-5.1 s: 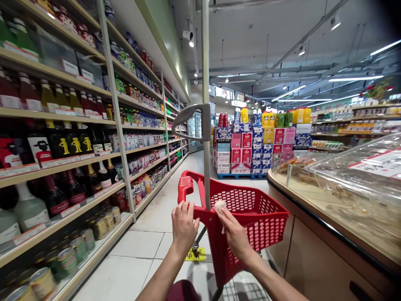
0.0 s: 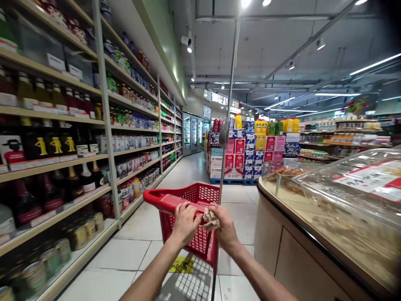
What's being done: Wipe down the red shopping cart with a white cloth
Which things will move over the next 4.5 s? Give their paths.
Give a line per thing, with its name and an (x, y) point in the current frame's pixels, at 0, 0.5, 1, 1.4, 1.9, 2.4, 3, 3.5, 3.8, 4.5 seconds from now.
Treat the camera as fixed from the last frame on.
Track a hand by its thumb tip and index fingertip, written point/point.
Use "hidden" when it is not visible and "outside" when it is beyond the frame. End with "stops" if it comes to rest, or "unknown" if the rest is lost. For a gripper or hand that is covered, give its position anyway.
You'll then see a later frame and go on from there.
red shopping cart: (188, 222) (187, 241) (203, 241) (204, 242) (213, 238) (212, 237) (207, 236) (210, 235) (208, 237) (207, 234)
crumpled white cloth: (211, 219) (218, 218) (241, 222) (231, 228) (203, 213) (187, 211) (213, 209) (205, 204) (218, 215) (233, 215)
left hand: (202, 214)/(201, 216) (201, 230)/(200, 232) (204, 221)/(205, 213) (201, 220)/(201, 212) (202, 218)/(207, 211) (202, 216)/(208, 209) (206, 210)/(210, 206) (204, 210)/(210, 204) (213, 226)/(217, 215) (226, 225)/(231, 217)
right hand: (211, 217)/(209, 206) (225, 214)/(214, 211) (241, 227)/(235, 217) (231, 233)/(223, 218) (240, 235)/(235, 214) (238, 228)/(237, 209) (232, 230)/(230, 212) (233, 231)/(231, 213) (236, 231)/(234, 213) (245, 224)/(246, 207)

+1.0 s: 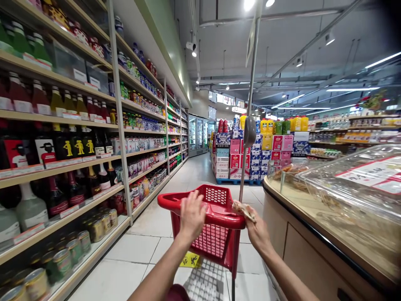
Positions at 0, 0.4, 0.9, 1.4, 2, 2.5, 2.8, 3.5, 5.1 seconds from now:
red shopping cart: (208, 224) (209, 225) (217, 223) (216, 222) stops
crumpled white cloth: (242, 211) (233, 216) (208, 203) (195, 200) (217, 198) (210, 195) (222, 204) (236, 205) (231, 203)
left hand: (210, 209)/(210, 203) (206, 208)/(207, 203) (208, 207)/(212, 201) (207, 205)/(213, 200) (211, 199)/(214, 197) (209, 200)/(214, 195) (218, 213)/(221, 205) (229, 213)/(234, 206) (226, 211)/(230, 206)
right hand: (243, 215)/(238, 208) (234, 220)/(226, 207) (242, 222)/(237, 204) (240, 216)/(239, 200) (234, 217)/(233, 202) (235, 218)/(233, 202) (238, 218)/(236, 202) (246, 212)/(248, 198) (240, 210)/(236, 195)

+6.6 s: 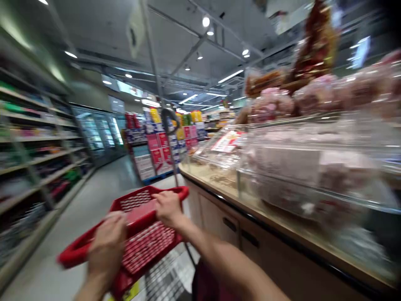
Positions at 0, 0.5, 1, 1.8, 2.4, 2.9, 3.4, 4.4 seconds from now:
red shopping cart: (141, 234) (140, 247) (127, 251) (145, 255) (153, 255) (142, 254) (149, 247) (140, 253)
crumpled white cloth: (117, 217) (101, 246) (141, 244) (112, 266) (98, 290) (153, 247) (156, 233) (172, 256)
left hand: (127, 227)/(130, 218) (111, 252)/(117, 237) (147, 252)/(149, 241) (116, 271)/(124, 254) outside/(103, 289) (141, 254)/(159, 236) (130, 277)/(130, 263) (171, 259)/(167, 258)
right hand: (157, 205)/(153, 199) (161, 217)/(157, 215) (175, 202)/(172, 200) (170, 233)/(172, 226) (177, 235)/(174, 229) (149, 273)/(144, 251) (164, 242)/(152, 246) (177, 257)/(172, 251)

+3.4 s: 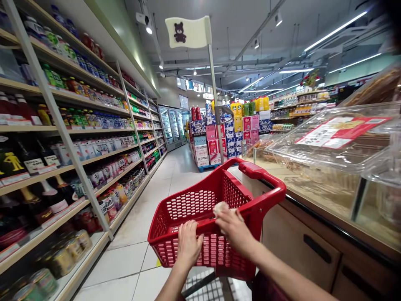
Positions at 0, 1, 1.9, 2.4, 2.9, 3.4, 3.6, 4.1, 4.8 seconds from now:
crumpled white cloth: (221, 210) (240, 237) (247, 231) (264, 197) (259, 198) (257, 196) (214, 221) (228, 209) (257, 193)
left hand: (198, 234)/(199, 225) (242, 240)/(235, 237) (199, 238)/(201, 221) (202, 240)/(204, 222) (207, 242)/(208, 222) (206, 242)/(207, 222) (207, 245)/(207, 223) (209, 246)/(208, 222) (212, 252)/(213, 222)
right hand: (229, 221)/(218, 220) (246, 241)/(239, 232) (262, 236)/(251, 228) (276, 229)/(265, 217) (267, 207)/(256, 194) (256, 196)/(255, 196) (226, 220)/(216, 217) (244, 218)/(229, 212) (265, 211)/(251, 199)

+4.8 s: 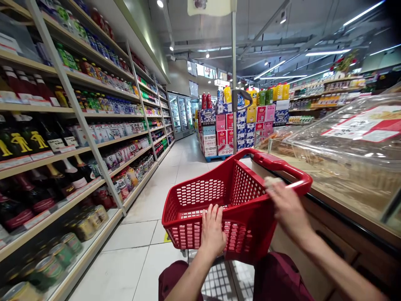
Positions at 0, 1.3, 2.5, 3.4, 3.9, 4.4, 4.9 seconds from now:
red shopping cart: (227, 209) (228, 205) (221, 200) (219, 204) (222, 207) stops
crumpled white cloth: (272, 183) (226, 210) (170, 208) (155, 214) (171, 219) (201, 211) (174, 217)
left hand: (220, 234)/(222, 208) (236, 215)/(227, 201) (173, 209)/(178, 201) (160, 218)/(164, 211) (170, 223)/(174, 213) (191, 221)/(196, 213) (174, 221)/(179, 212)
right hand: (279, 201)/(264, 189) (232, 207)/(226, 202) (235, 196)/(231, 193) (235, 199)/(232, 198) (235, 201)/(231, 198) (237, 203)/(231, 198) (240, 205)/(233, 200)

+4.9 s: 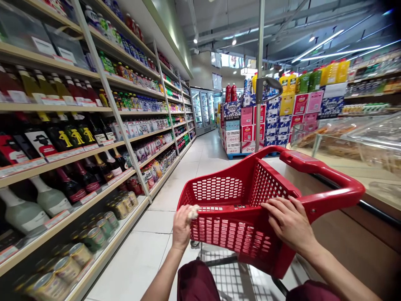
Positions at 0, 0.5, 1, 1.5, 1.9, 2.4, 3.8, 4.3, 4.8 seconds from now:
red shopping cart: (249, 211) (255, 211) (255, 212) (256, 209) (251, 208) (254, 208) (256, 209) (258, 208) (257, 212)
crumpled white cloth: (193, 212) (190, 213) (229, 212) (253, 211) (342, 178) (344, 183) (300, 189) (278, 197) (281, 198)
left hand: (192, 217)/(198, 208) (190, 215)/(195, 207) (220, 216)/(226, 209) (256, 215)/(256, 203) (224, 206)/(220, 198) (226, 206)/(228, 211) (221, 220)/(225, 202) (222, 224)/(231, 211) (223, 225)/(231, 211)
right hand: (270, 213)/(261, 206) (276, 214)/(267, 206) (278, 215)/(268, 207) (265, 224)/(261, 204) (340, 185)/(334, 173) (340, 189)/(328, 184) (306, 194)/(297, 195) (284, 199)/(280, 202) (295, 207)/(282, 203)

